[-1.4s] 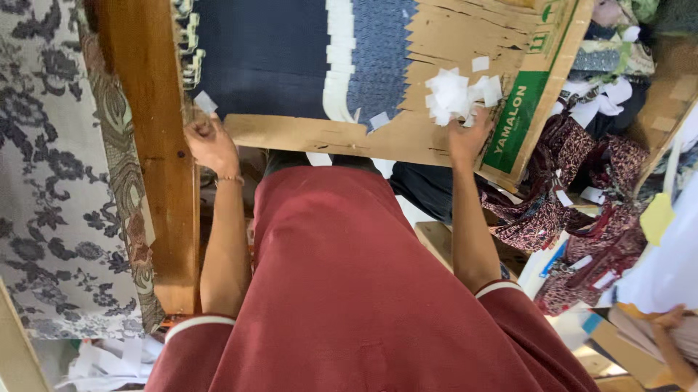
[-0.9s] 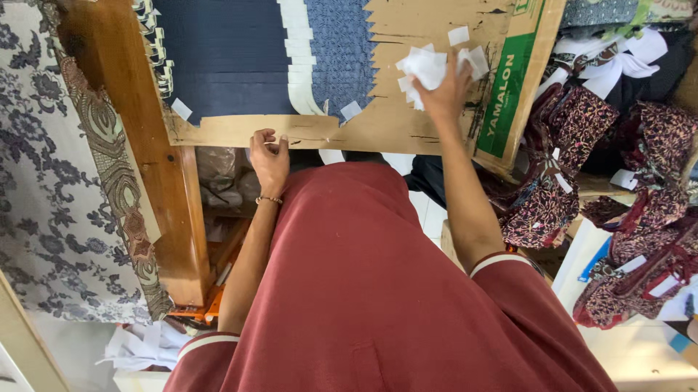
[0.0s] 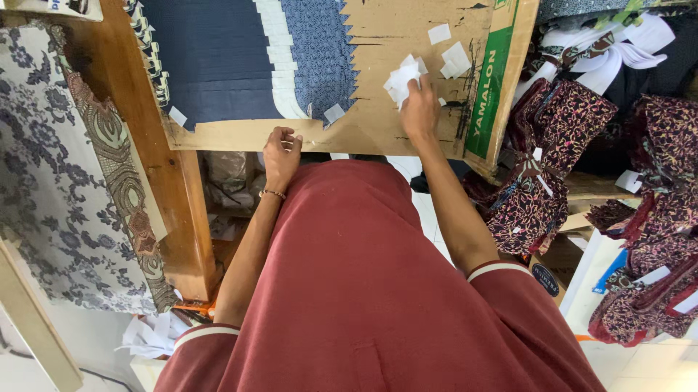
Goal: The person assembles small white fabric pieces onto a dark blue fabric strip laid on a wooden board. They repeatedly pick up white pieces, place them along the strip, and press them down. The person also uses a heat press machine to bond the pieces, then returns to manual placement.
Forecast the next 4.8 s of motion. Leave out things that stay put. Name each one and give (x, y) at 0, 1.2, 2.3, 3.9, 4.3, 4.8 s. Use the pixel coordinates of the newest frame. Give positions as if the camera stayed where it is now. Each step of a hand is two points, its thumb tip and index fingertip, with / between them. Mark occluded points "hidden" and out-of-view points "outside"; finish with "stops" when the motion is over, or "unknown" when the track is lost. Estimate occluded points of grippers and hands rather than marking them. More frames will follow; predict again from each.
navy fabric strip with patterned end: hidden outside outside (275, 26) (231, 131) (239, 115)
left hand: (300, 137)/(291, 134) (259, 132)/(255, 131) (168, 76)/(169, 77) unknown
right hand: (411, 99)/(411, 86) (391, 70)/(406, 41) outside (390, 126)/(390, 121) (335, 132)/(340, 134) (332, 117)/(332, 116)

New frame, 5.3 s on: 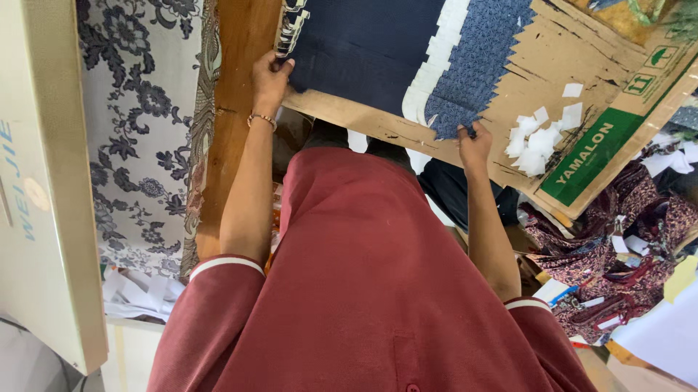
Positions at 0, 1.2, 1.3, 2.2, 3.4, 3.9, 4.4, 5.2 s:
navy fabric strip with patterned end: (376, 91) (448, 121) stops
small white fabric square: hidden hidden hidden (556, 133) (628, 231) (570, 186) (556, 184) (537, 182)
small white fabric square: hidden hidden hidden hidden hidden (563, 202) (587, 186) hidden
left hand: (293, 63)/(289, 63) (379, 168)/(372, 164) (382, 172)/(375, 169) (404, 185)/(396, 181) (617, 221)/(613, 219) (560, 171)/(552, 169) (522, 112)/(519, 106) (513, 173)/(513, 164)
right hand: (460, 127)/(459, 124) (552, 135)/(567, 133) (554, 135)/(566, 133) (548, 131)/(551, 131) (602, 216)/(593, 210) (570, 207)/(565, 199) (594, 191)/(586, 184) (549, 153)/(555, 149)

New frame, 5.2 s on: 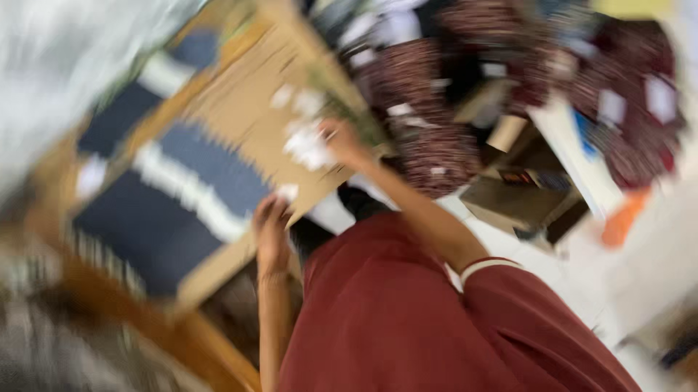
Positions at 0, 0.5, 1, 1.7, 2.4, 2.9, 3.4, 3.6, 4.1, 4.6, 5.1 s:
small white fabric square: (287, 193) (267, 231) (264, 227) (258, 210) stops
left hand: (277, 204)/(273, 198) (259, 240)/(260, 236) (259, 235)/(260, 237) (250, 220)/(243, 221) (248, 219)/(249, 221) (250, 218)/(249, 222) (246, 224)/(242, 230) (246, 235)/(244, 242) (253, 241)/(251, 246) (248, 245)/(245, 248) (246, 254)/(244, 258)
right hand: (319, 137)/(316, 132) (265, 211)/(271, 213) (263, 232)/(257, 227) (255, 200)/(253, 199) (255, 206)/(257, 203) (258, 205)/(261, 201) (283, 127)/(286, 125) (298, 94)/(298, 89) (308, 91)/(310, 90) (306, 96)/(292, 84) (306, 87)/(300, 87)

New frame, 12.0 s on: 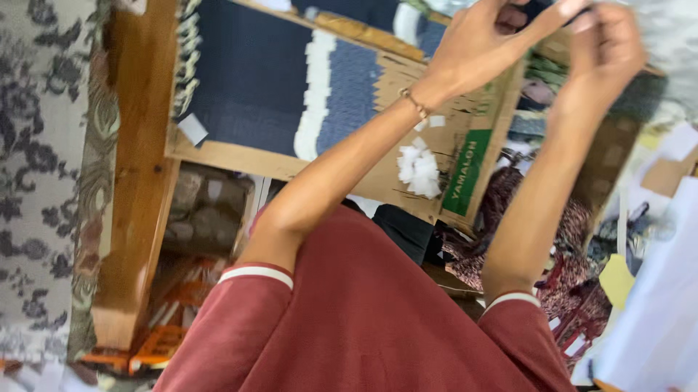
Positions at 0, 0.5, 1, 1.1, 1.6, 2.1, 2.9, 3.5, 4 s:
navy fabric strip with patterned end: (540, 13) (564, 186) (334, 122) (292, 135) (251, 154) (264, 142) (274, 137) (335, 160) (335, 160)
left hand: (546, 23)/(514, 17) (594, 156)/(583, 127) unknown
right hand: (576, 19)/(575, 24) (588, 197)/(625, 145) (386, 179)/(378, 163) (368, 179)/(364, 168) (331, 172)/(331, 169) (350, 162)/(349, 161) (370, 163)/(373, 164) (445, 131)/(451, 120) (444, 123)/(446, 121)

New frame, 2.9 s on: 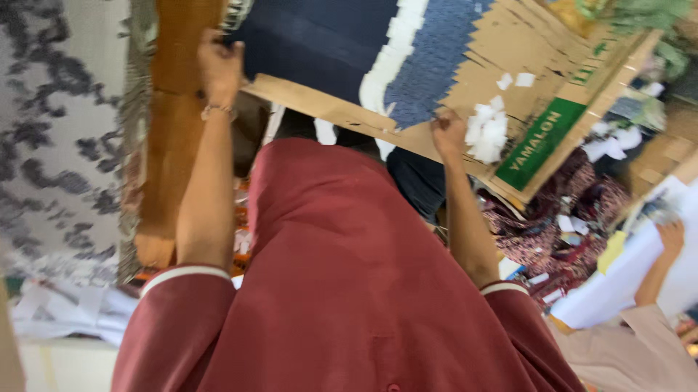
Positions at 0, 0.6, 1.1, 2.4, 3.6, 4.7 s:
navy fabric strip with patterned end: (338, 74) (411, 117) stops
small white fabric square: (525, 79) (525, 79) (523, 79) (444, 168) (413, 124) (415, 131)
left hand: (239, 45)/(224, 39) (291, 114)/(280, 104) (347, 165)/(338, 159) (439, 163)/(433, 154) (403, 152)/(398, 142) (414, 131)/(408, 124)
right hand: (436, 119)/(438, 121) (526, 94)/(537, 83) (527, 83)/(530, 83) (448, 171)/(449, 162) (418, 123)/(420, 124) (425, 128)/(428, 103)

